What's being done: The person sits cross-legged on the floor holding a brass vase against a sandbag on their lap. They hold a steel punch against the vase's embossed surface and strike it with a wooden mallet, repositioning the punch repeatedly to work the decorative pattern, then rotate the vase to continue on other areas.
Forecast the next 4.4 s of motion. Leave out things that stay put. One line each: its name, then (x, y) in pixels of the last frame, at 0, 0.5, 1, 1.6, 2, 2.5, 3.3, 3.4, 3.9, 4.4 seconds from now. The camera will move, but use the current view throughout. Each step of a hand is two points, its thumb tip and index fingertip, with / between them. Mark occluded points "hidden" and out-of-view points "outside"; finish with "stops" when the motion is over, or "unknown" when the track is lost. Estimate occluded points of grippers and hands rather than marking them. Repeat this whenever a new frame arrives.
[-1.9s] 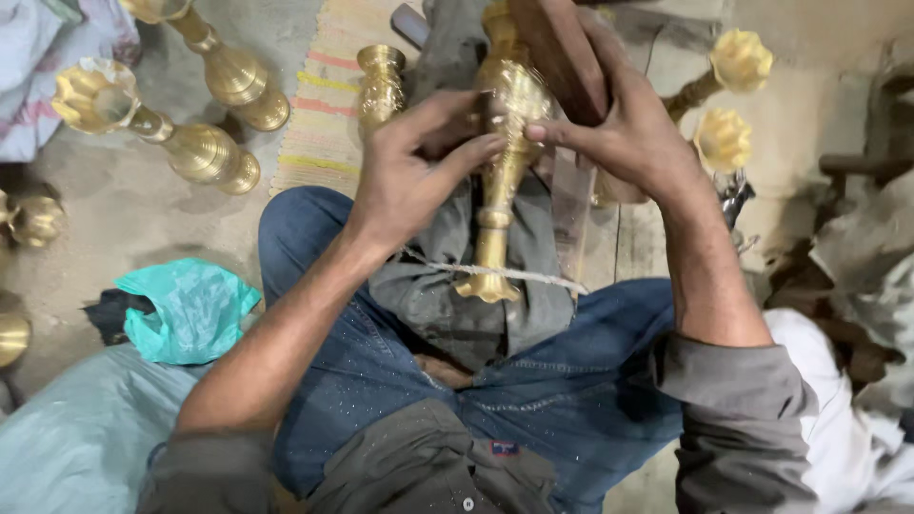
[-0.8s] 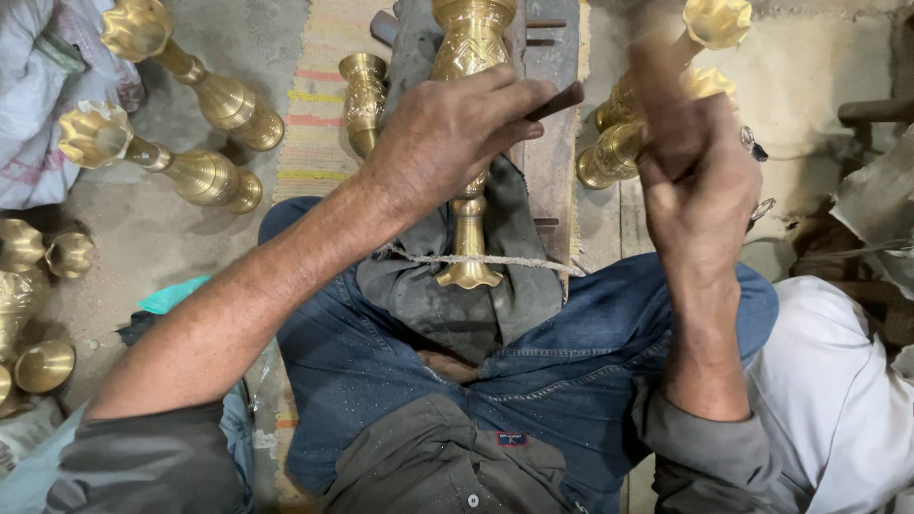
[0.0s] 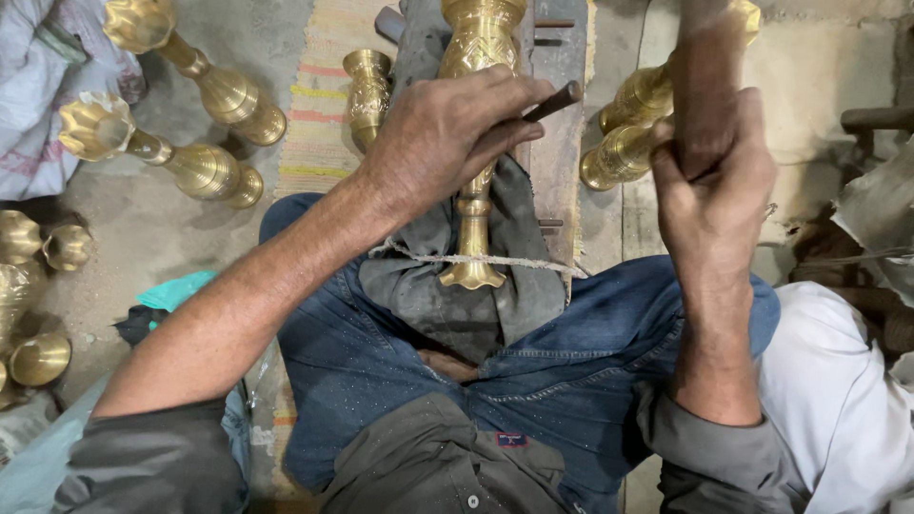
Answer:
engraved brass vase with fluted rim: (478, 131) (478, 120) (488, 135) (503, 167) (513, 216) (527, 310) (512, 462) (507, 473) (472, 463) (448, 423)
steel punch: (547, 107) (540, 98) (545, 111) (556, 144) (562, 194) (581, 272) (535, 437) (532, 431) (478, 435) (439, 388)
wooden block mallet: (707, 83) (635, 97) (662, 102) (689, 124) (715, 173) (844, 246) (813, 423) outside (738, 457) (653, 387)
left hand: (538, 138)/(546, 92) (537, 129)/(542, 83) (540, 143)/(545, 99) (553, 177)/(562, 133) (559, 232)/(554, 193) (565, 322)/(583, 258) (553, 473)/(561, 428) (538, 483)/(543, 423) (498, 470)/(493, 430) (450, 421)/(451, 373)
right hand: (659, 130)/(704, 130) (663, 135)/(694, 131) (703, 128)/(743, 116) (768, 159)/(810, 159) (841, 211)/(878, 208) outside outside unknown

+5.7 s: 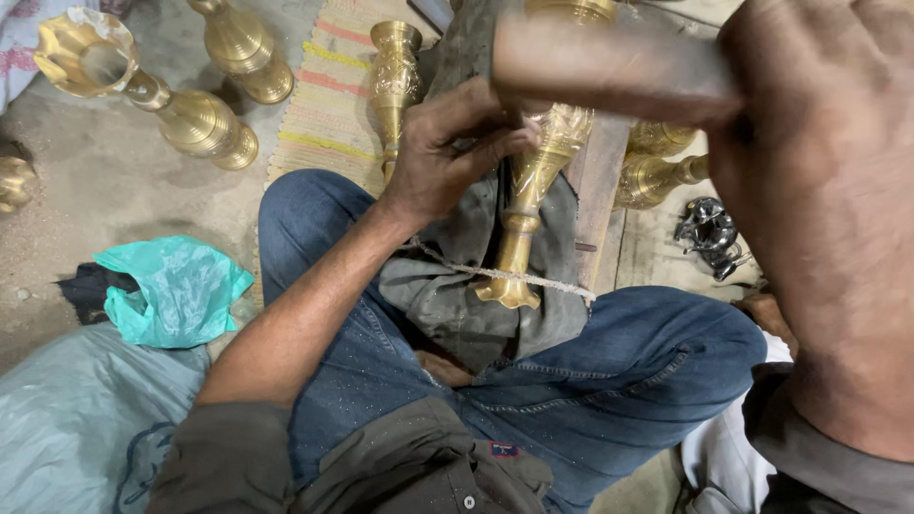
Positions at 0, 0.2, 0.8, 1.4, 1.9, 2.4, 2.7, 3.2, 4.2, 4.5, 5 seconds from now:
engraved brass vase with fluted rim: (544, 146) (543, 151) (547, 158) (477, 40) outside outside outside outside outside outside outside
steel punch: (514, 117) (509, 129) (509, 129) (516, 51) outside outside outside outside outside outside outside
wooden block mallet: (628, 71) (611, 77) (621, 59) (556, 32) outside outside outside outside outside outside outside
left hand: (523, 144)/(530, 111) (519, 157)/(525, 123) (521, 171)/(523, 131) (505, 80)/(506, 49) (473, 10)/outside outside outside outside outside outside (422, 3)/outside
right hand: (747, 120)/(757, 88) (707, 120)/(731, 76) (568, 155)/outside (566, 80)/(580, 42) (547, 8)/outside outside outside outside outside outside outside

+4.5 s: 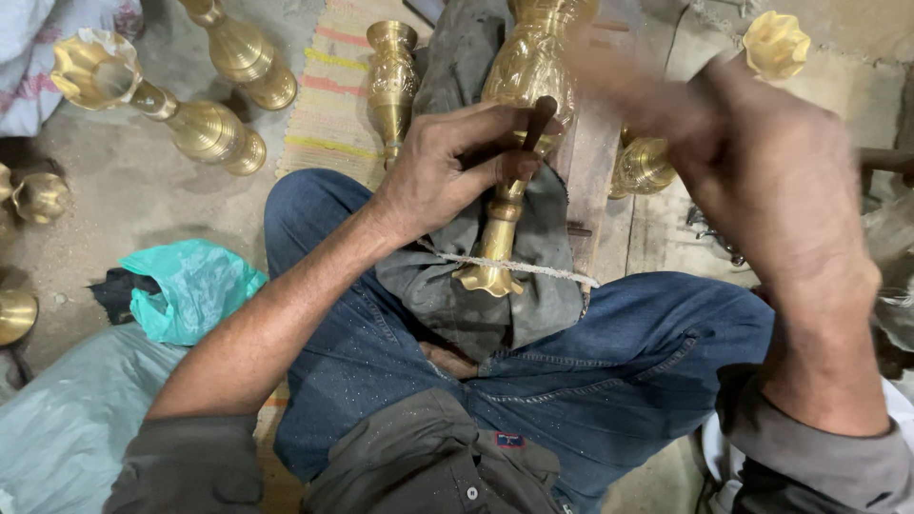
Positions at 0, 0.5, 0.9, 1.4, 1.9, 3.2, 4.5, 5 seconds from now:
engraved brass vase with fluted rim: (521, 128) (520, 145) (520, 169) (524, 192) (527, 208) (486, 113) (489, 111) (491, 118)
steel punch: (536, 126) (522, 145) (516, 169) (510, 186) (574, 180) (520, 102) (506, 93) (501, 93)
wooden block mallet: (650, 94) (627, 108) (625, 134) (642, 118) (674, 149) (611, 90) (603, 75) (603, 64)
left hand: (527, 170)/(540, 123) (519, 186)/(527, 151) (515, 206)/(526, 167) (508, 233)/(517, 195) (566, 222)/(574, 184) (523, 128)/(525, 94) (504, 120)/(510, 83) (498, 119)/(503, 75)
right hand: (683, 141)/(712, 101) (711, 118)/(730, 111) (708, 150)/(729, 135) (684, 168)/(718, 149) (688, 201)/(725, 171) (655, 107)/(673, 104) (679, 115)/(689, 102) (679, 101)/(690, 92)

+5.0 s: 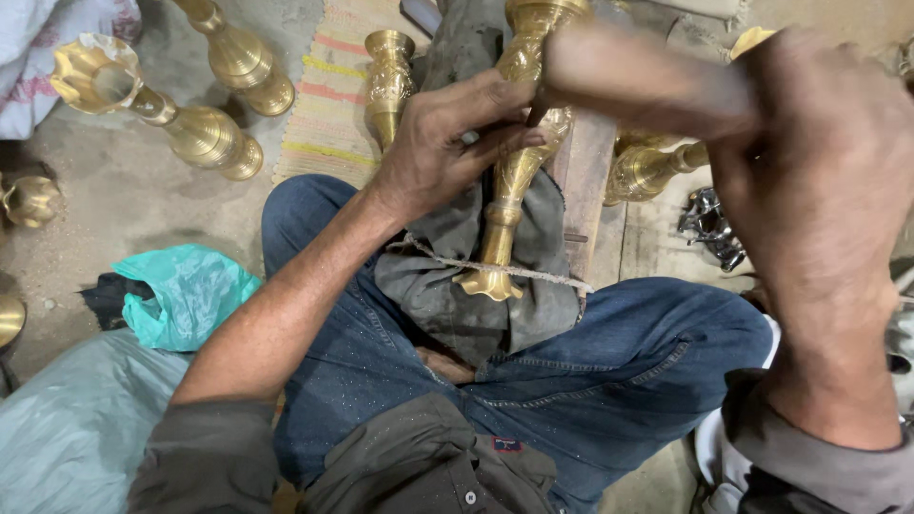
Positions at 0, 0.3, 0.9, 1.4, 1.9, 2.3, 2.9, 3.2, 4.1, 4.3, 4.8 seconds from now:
engraved brass vase with fluted rim: (524, 140) (527, 150) (536, 177) (542, 195) (544, 209) (546, 221) (539, 209) (536, 186) (475, 109) (465, 98) (454, 82)
steel punch: (537, 113) (538, 116) (533, 140) (525, 161) (517, 182) (509, 187) (407, 148) (534, 149) (540, 89) (525, 75) (500, 68)
wooden block mallet: (657, 83) (672, 57) (710, 89) (658, 122) (657, 150) (651, 173) (585, 98) (616, 108) (651, 100) (650, 76) (576, 68)
left hand: (532, 140)/(540, 92) (533, 154)/(539, 107) (531, 177)/(542, 138) (534, 195)/(544, 162) (529, 211)/(532, 177) (524, 217)/(529, 188) (435, 176)/(428, 140) (542, 181)/(539, 129) (524, 122)/(534, 82) (510, 107)/(523, 65) (499, 92)/(505, 55)
right hand: (744, 125)/(764, 116) (773, 134)/(786, 116) (777, 155)/(801, 115) (763, 159)/(799, 144) (793, 188)/(800, 157) (791, 208)/(796, 160) (567, 203)/(607, 44) (568, 186)/(615, 51) (656, 131)/(678, 120) (640, 120)/(658, 113) (602, 100)/(630, 80)

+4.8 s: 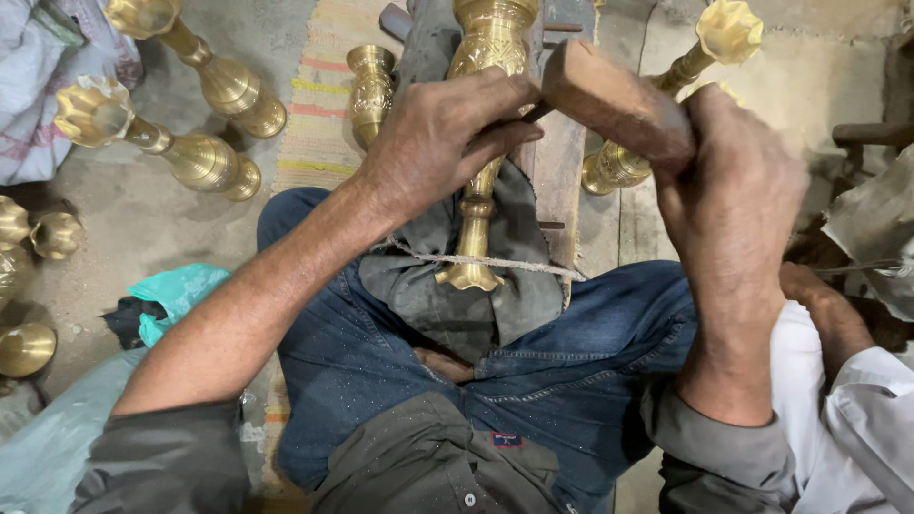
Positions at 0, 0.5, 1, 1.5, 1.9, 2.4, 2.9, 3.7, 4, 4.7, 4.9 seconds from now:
engraved brass vase with fluted rim: (484, 133) (478, 132) (478, 129) (474, 124) (473, 124) (472, 126) (471, 132) (475, 145) (477, 148) (479, 154) (481, 158)
steel punch: (536, 113) (531, 104) (523, 97) (507, 103) (508, 91) (494, 104) (490, 96) (476, 121) (480, 111) (467, 119) (463, 123)
wooden block mallet: (626, 106) (631, 90) (676, 61) (585, 74) (605, 44) (585, 69) (637, 37) (585, 84) (633, 48) (608, 48) (603, 57)
left hand: (536, 139)/(541, 98) (520, 139)/(530, 94) (507, 136)/(517, 94) (505, 134)/(507, 98) (500, 130)/(503, 84) (496, 134)/(496, 95) (490, 135)/(496, 89) (490, 142)/(490, 104) (484, 146)/(484, 101) (479, 154)/(475, 104) (473, 159)/(478, 117)
right hand: (659, 139)/(695, 117) (648, 127)/(689, 105) (665, 119)/(685, 90) (632, 96)/(661, 55) (644, 100)/(671, 68) (648, 111)/(676, 83) (673, 94)/(699, 82) (709, 118)/(703, 91) (704, 117)/(721, 99) (683, 127)/(692, 75) (707, 127)/(696, 98)

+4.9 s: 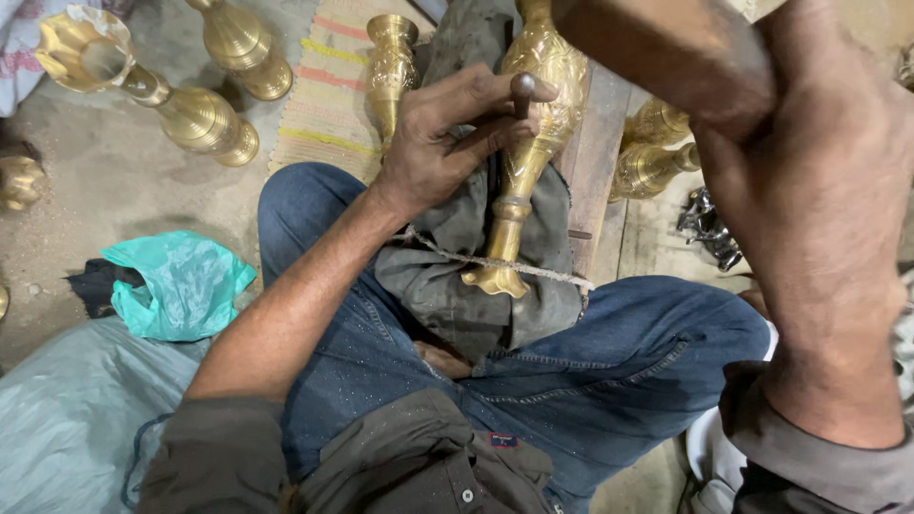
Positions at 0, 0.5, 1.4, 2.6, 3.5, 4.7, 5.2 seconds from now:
engraved brass vase with fluted rim: (533, 134) (535, 141) (536, 143) (513, 99) (506, 97) (510, 99) (510, 104)
steel punch: (521, 97) (509, 121) (554, 137) (555, 103) (532, 103) (522, 99) (518, 107)
wooden block mallet: (671, 51) (626, 89) (688, 101) (689, 68) (619, 78) (656, 32) (606, 73)
left hand: (525, 134)/(537, 94) (522, 137)/(521, 108) (549, 175)/(550, 129) (543, 144)/(547, 101) (526, 138)/(527, 109) (518, 139)/(526, 95) (517, 140)/(520, 107)
right hand: (753, 129)/(755, 101) (758, 140)/(766, 111) (716, 160)/(751, 140) (662, 132)/(698, 98) (651, 121)/(682, 84) (653, 96)/(684, 65) (666, 103)/(684, 72)

